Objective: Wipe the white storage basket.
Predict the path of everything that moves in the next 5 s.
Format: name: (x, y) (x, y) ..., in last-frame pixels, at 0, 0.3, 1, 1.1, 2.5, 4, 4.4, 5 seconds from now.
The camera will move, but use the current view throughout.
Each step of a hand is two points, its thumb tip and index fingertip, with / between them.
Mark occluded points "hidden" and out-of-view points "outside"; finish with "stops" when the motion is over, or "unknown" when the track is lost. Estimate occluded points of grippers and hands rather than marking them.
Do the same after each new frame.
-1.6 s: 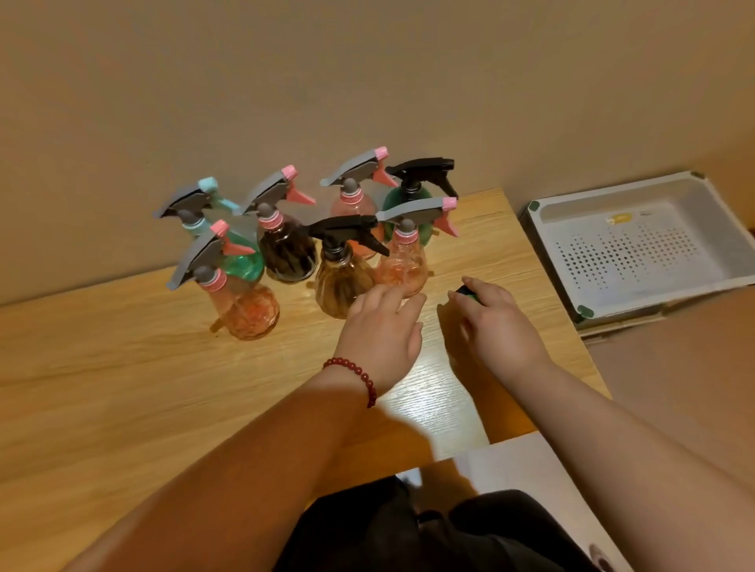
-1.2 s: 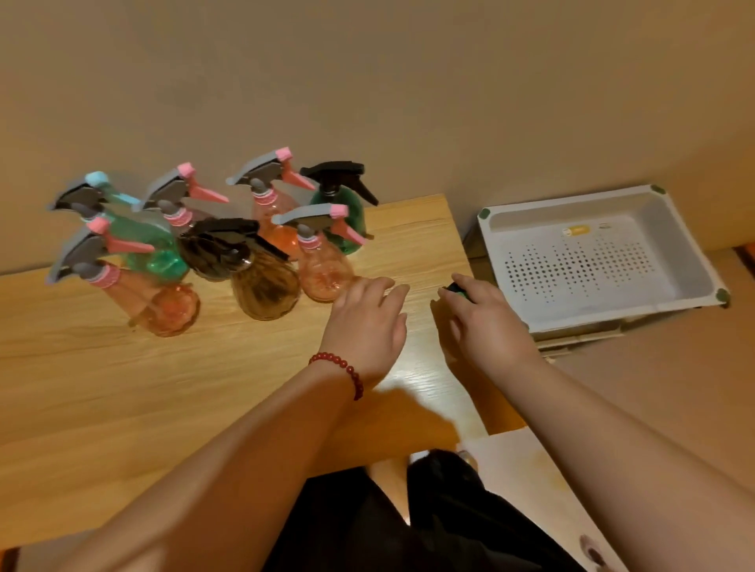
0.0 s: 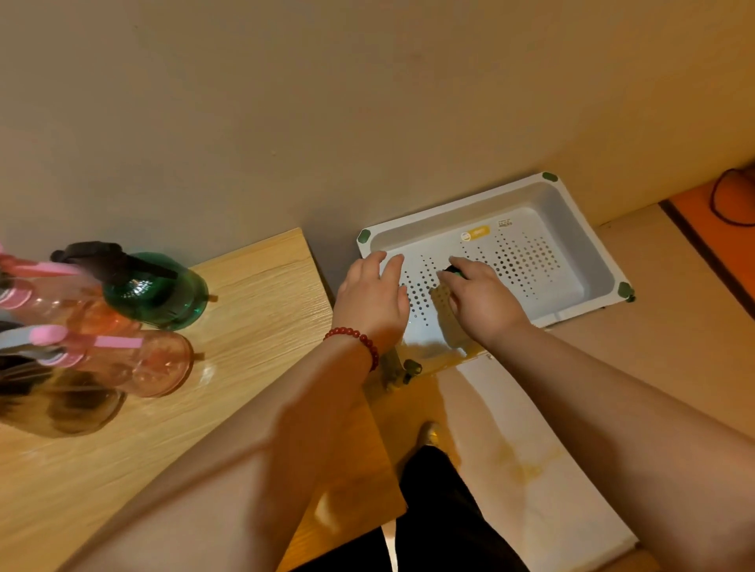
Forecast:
green and dark gray rag: (455, 271) (444, 267) (414, 263) (390, 273) (450, 242) (478, 229) (458, 250) (435, 322)
left hand: (401, 282)/(394, 250) (397, 276)/(382, 244) (376, 279)/(357, 246) (374, 279)/(357, 246) (396, 269)/(373, 244) (417, 267)/(384, 242) (414, 267)/(383, 244) (399, 281)/(375, 256)
right hand: (452, 286)/(442, 261) (440, 280)/(430, 261) (424, 282)/(413, 258) (406, 284)/(391, 266) (470, 263)/(453, 232) (463, 253)/(474, 232) (454, 275)/(452, 249) (444, 325)/(427, 311)

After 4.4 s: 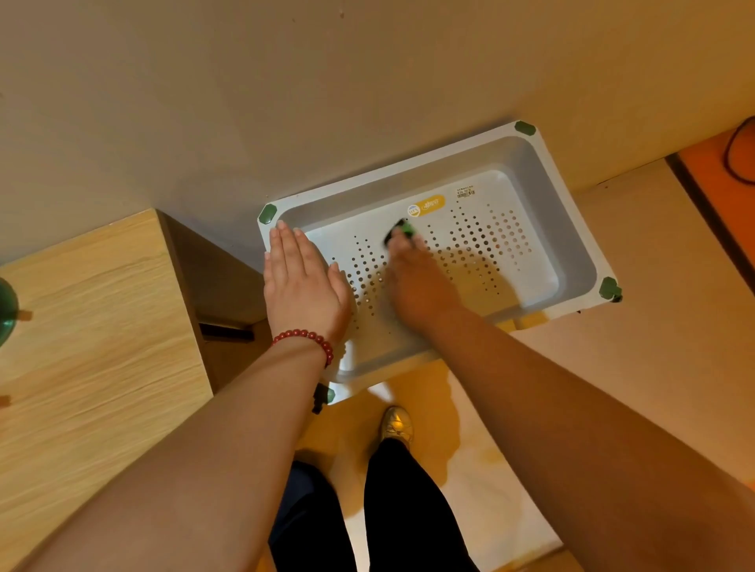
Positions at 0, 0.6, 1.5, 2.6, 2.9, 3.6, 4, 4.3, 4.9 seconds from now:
green and dark gray rag: (400, 231) (365, 328) (387, 310) (474, 256) (466, 257) (433, 271) (434, 268) (425, 273) (359, 295)
left hand: (329, 260)/(291, 226) (310, 279)/(279, 243) (306, 280)/(277, 246) (360, 260)/(321, 219) (365, 275)/(340, 238) (371, 274)/(347, 243) (371, 275)/(347, 243) (355, 279)/(335, 240) (303, 312)/(283, 263)
right hand: (393, 266)/(393, 229) (376, 333)/(357, 312) (389, 311)/(375, 297) (483, 270)/(484, 251) (485, 271)/(486, 244) (448, 276)/(449, 255) (446, 278)/(450, 260) (440, 285)/(439, 256) (381, 299)/(372, 283)

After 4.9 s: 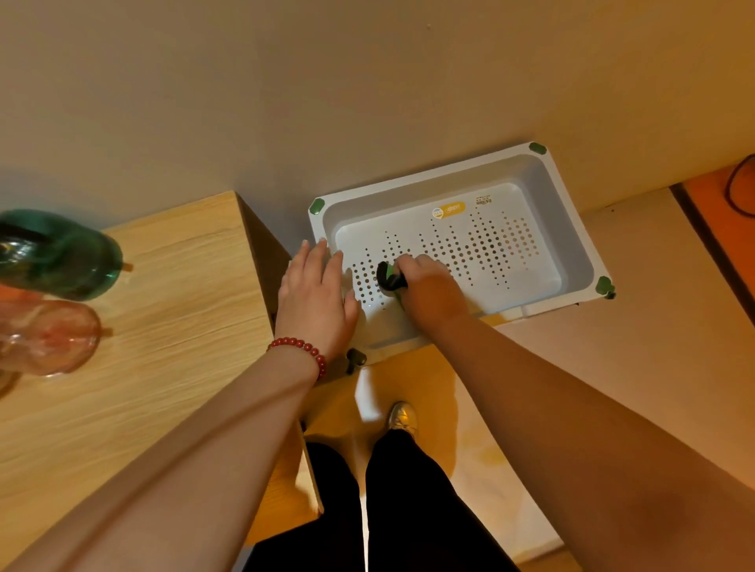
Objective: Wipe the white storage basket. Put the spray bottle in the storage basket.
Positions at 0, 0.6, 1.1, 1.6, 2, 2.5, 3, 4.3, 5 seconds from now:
green and dark gray rag: (390, 277) (338, 252) (248, 308) (224, 352) (210, 362) (216, 378) (200, 314) (167, 334) (167, 334)
left hand: (348, 283)/(335, 243) (256, 271)/(235, 228) (144, 331)/(123, 285) (94, 413)/(90, 368) (63, 440)/(68, 391) (12, 486)/outside outside outside outside
right hand: (409, 282)/(402, 268) (343, 269)/(315, 229) (207, 334)/(204, 291) (199, 402)/(181, 369) (168, 413)/(151, 380) (157, 448)/(102, 396) (145, 364)/(92, 312) outside outside

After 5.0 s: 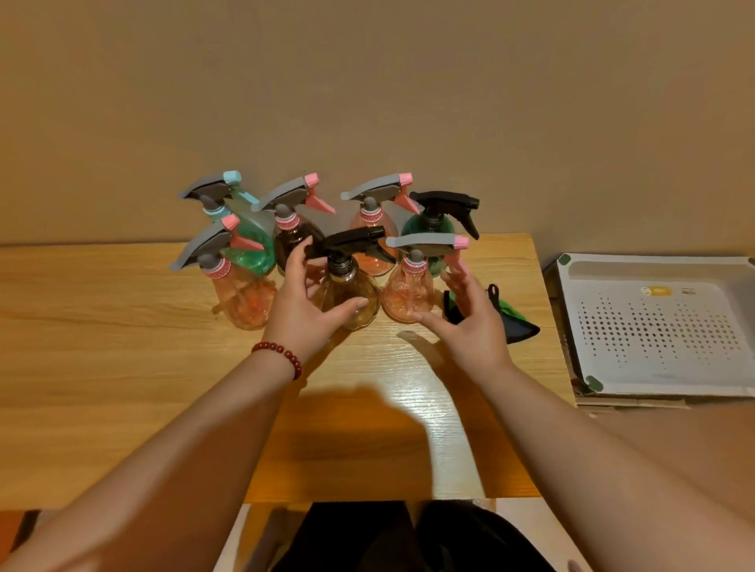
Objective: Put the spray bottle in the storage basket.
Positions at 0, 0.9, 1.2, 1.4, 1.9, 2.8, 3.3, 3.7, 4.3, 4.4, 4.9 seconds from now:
amber spray bottle with black trigger: (348, 289) (406, 285) (523, 284) (584, 279) (611, 269) (599, 285) (596, 284) (608, 285) stops
pink spray bottle with gray head: (409, 287) (484, 279) (598, 288) (656, 288) (653, 286) (634, 289) (637, 287) (645, 288) stops
left hand: (365, 302)/(316, 242) (438, 306)/(406, 282) (570, 313)/(534, 277) (640, 302)/(599, 266) (651, 285)/(626, 255) (631, 294)/(599, 266) (629, 295)/(591, 268) (637, 293)/(593, 261) (578, 307)/(567, 282) (557, 304)/(546, 278) (401, 292)/(381, 261)
right hand: (412, 314)/(443, 262) (474, 300)/(501, 276) (600, 305)/(626, 281) (662, 303)/(686, 281) (656, 294)/(680, 269) (638, 297)/(660, 276) (638, 296)/(664, 276) (654, 307)/(682, 289) (621, 321)/(623, 293) (604, 318)/(603, 289) (468, 292)/(480, 257)

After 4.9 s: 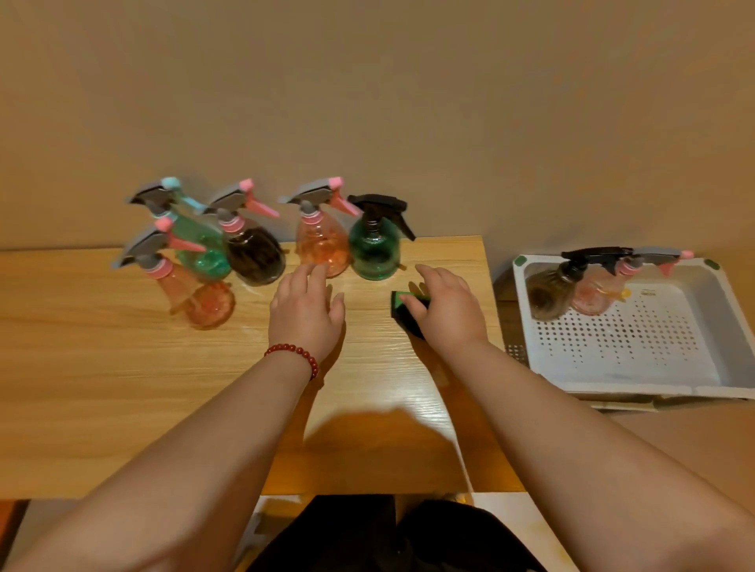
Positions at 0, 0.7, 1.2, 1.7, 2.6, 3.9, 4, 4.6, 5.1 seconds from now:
pink spray bottle with gray head: (321, 239) (322, 242) (334, 243) (458, 266) (571, 322) (561, 335) stops
dark green spray bottle with black trigger: (374, 242) (379, 243) (398, 240) (548, 270) (642, 330) (616, 333) stops
left hand: (338, 291)/(321, 262) (338, 259)/(287, 222) (352, 259)/(305, 225) (487, 291)/(437, 249) (604, 338)/(566, 302) (597, 347)/(549, 319) (598, 347)/(550, 319) (595, 354)/(550, 319) (580, 353)/(561, 335)
right hand: (403, 291)/(418, 258) (350, 261)/(391, 227) (369, 255)/(414, 215) (519, 287)/(576, 242) (628, 342)/(660, 316) (608, 350)/(634, 325) (611, 351)/(638, 326) (615, 354)/(651, 334) (622, 364)/(634, 346)

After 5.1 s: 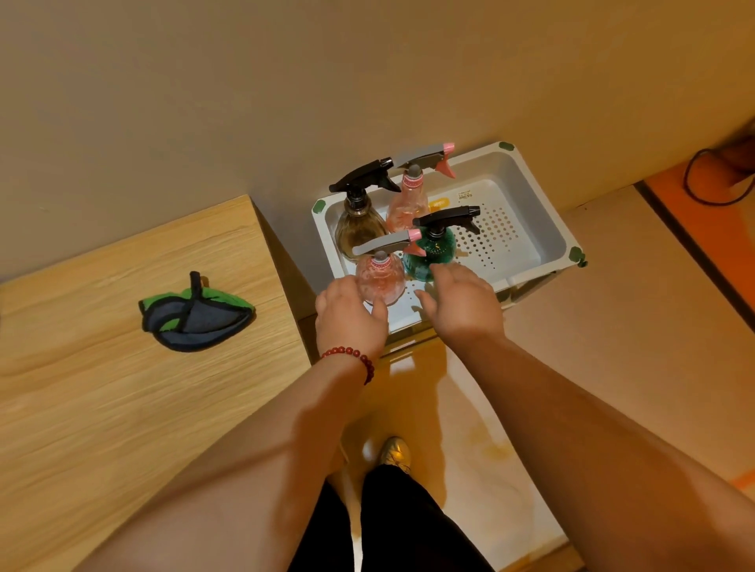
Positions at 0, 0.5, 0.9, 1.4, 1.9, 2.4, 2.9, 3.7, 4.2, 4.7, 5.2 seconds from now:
pink spray bottle with gray head: outside outside outside outside outside outside outside (13, 393) (34, 389) (69, 368) (245, 325)
dark spray bottle with gray and pink head: outside outside outside outside outside outside outside (108, 346) (117, 351) (169, 337) (350, 297)
left hand: (373, 291)/(356, 278) (271, 297)/(263, 276) (118, 331)/(118, 306) outside outside outside outside (1, 421)/outside (38, 420)/outside (72, 400)/outside (262, 356)/(192, 306)
right hand: (421, 286)/(434, 262) (325, 297)/(340, 283) (178, 317)/(204, 302) (15, 360)/(32, 320) outside outside outside (53, 396)/(99, 311) (55, 409)/(105, 323) (101, 392)/(163, 310) (306, 343)/(359, 283)

